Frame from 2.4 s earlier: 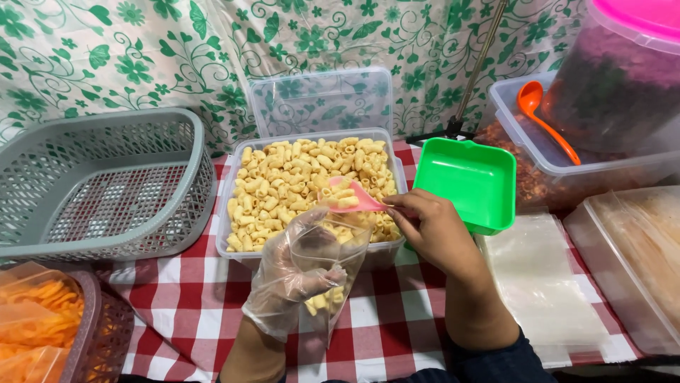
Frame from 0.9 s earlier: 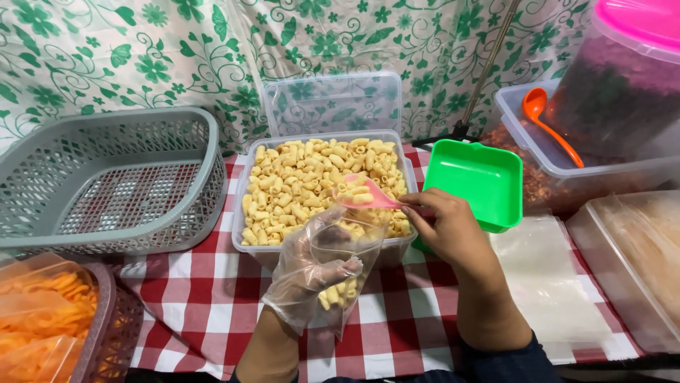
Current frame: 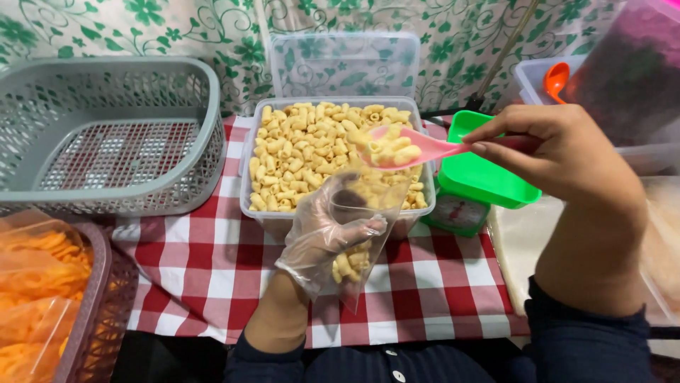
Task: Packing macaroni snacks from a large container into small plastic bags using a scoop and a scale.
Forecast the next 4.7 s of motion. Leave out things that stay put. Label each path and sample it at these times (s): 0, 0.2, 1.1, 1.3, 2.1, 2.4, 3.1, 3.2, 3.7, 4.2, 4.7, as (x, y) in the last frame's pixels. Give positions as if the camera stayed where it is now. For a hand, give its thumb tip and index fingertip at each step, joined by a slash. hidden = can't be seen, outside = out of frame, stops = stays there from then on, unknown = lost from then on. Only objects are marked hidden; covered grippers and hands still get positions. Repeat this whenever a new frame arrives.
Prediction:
pink plastic scoop: (423, 148) (428, 159) (431, 131) (448, 117) (389, 160) (389, 165) (371, 170) (370, 171) (371, 171) (380, 168) (386, 166)
left hand: (381, 226)/(362, 177) (383, 233)/(364, 177) (380, 235)/(360, 172) (380, 235)/(362, 167) (383, 241)/(359, 175) (380, 243)/(358, 177) (384, 241)/(361, 180) (389, 244)/(364, 179) stops
right hand: (476, 151)/(468, 145) (483, 158)/(474, 147) (479, 136)/(476, 135) (484, 122)/(486, 113) (420, 173)/(421, 173) (412, 177)/(414, 177) (393, 187)/(387, 179) (390, 186)/(384, 179) (387, 183)/(384, 179) (406, 183)/(397, 176) (411, 184)/(403, 175)

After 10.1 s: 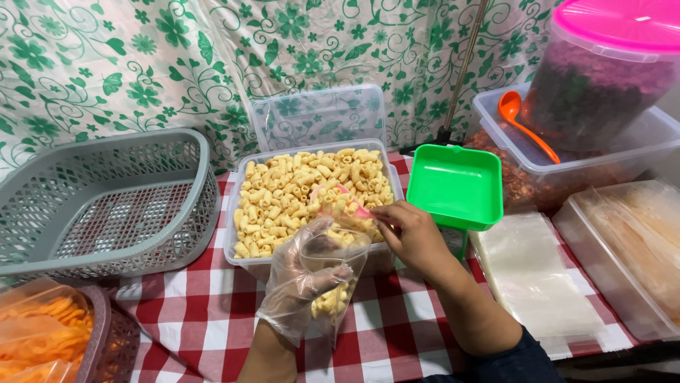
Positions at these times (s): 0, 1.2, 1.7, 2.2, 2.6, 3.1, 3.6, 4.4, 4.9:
left hand: (353, 278)/(331, 220) (344, 287)/(330, 224) (349, 287)/(331, 222) (350, 293)/(338, 233) (353, 295)/(333, 235) (358, 292)/(336, 232) (351, 279)/(333, 226) (358, 290)/(336, 227) (345, 293)/(331, 228)

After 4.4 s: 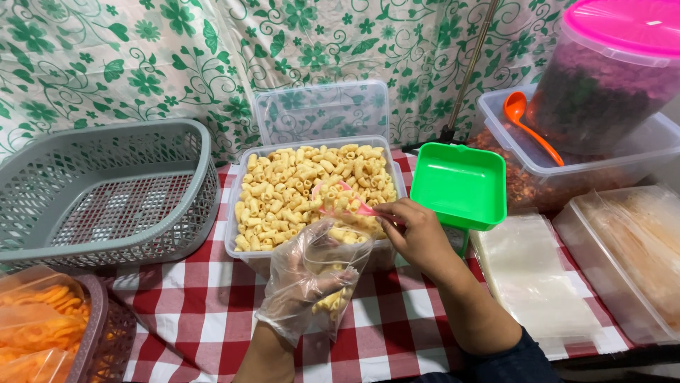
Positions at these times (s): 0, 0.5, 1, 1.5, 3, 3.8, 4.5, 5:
pink plastic scoop: (357, 204) (357, 204) (363, 190) (381, 170) (361, 218) (335, 214) (368, 183) (362, 174)
small clear plastic bag of macaroni: (336, 278) (336, 277) (331, 278) (323, 282) (327, 282) (330, 280) (333, 278) (344, 263)
left hand: (362, 287)/(341, 223) (349, 290)/(336, 224) (340, 284)/(327, 225) (336, 283)/(322, 231) (350, 271)/(327, 214) (350, 269)/(326, 215) (359, 285)/(334, 214) (373, 271)/(352, 213)
right hand: (383, 221)/(372, 210) (383, 220)/(373, 211) (390, 210)/(387, 200) (419, 183)/(415, 173) (397, 202)/(389, 196) (403, 204)/(394, 230) (407, 204)/(403, 194) (399, 202)/(393, 188)

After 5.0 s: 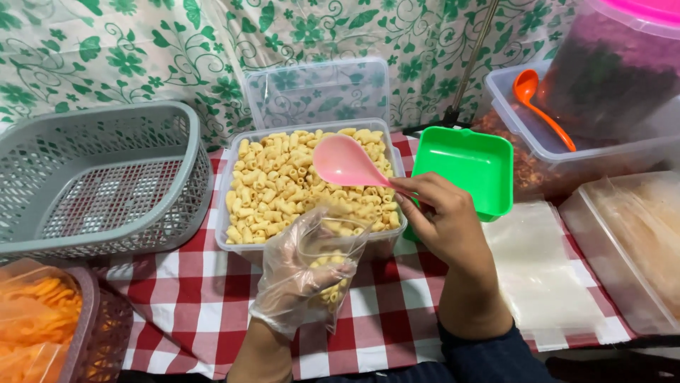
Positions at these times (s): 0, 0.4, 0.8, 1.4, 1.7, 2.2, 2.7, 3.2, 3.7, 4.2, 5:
pink plastic scoop: (356, 167) (357, 166) (357, 168) (366, 190) (365, 190) (365, 186) (354, 196) (365, 190) (349, 197) (336, 192) (341, 194)
small clear plastic bag of macaroni: (335, 266) (341, 260) (340, 263) (335, 266) (335, 267) (335, 267) (331, 270) (329, 273) (323, 276) stops
left hand: (366, 275)/(344, 211) (359, 262)/(346, 208) (360, 263)/(346, 210) (348, 270)/(327, 212) (351, 286)/(324, 210) (356, 281)/(329, 213) (349, 270)/(330, 211) (351, 287)/(325, 219) (342, 292)/(321, 217) (343, 285)/(318, 218) (345, 283)/(319, 218)
right hand: (396, 198)/(389, 182) (402, 195)/(396, 181) (400, 196)/(394, 182) (395, 208)/(392, 198) (397, 210)/(390, 201) (398, 209)/(391, 199) (383, 214)/(378, 204) (395, 205)/(393, 205) (375, 206)/(376, 206) (358, 205)/(353, 199) (361, 208)/(354, 199)

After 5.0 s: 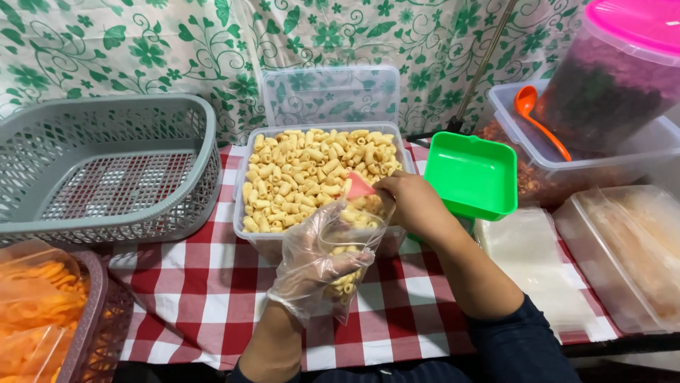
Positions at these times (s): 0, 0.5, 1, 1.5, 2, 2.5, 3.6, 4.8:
pink plastic scoop: (360, 187) (354, 184) (356, 183) (356, 185) (357, 185) (356, 181) (387, 162) (385, 192)
right hand: (379, 201)/(372, 193) (376, 205)/(368, 189) (379, 200)/(371, 189) (379, 197)/(372, 189) (378, 196)/(372, 188) (377, 191)/(372, 186) (432, 166)/(426, 159) (426, 203)/(433, 201)

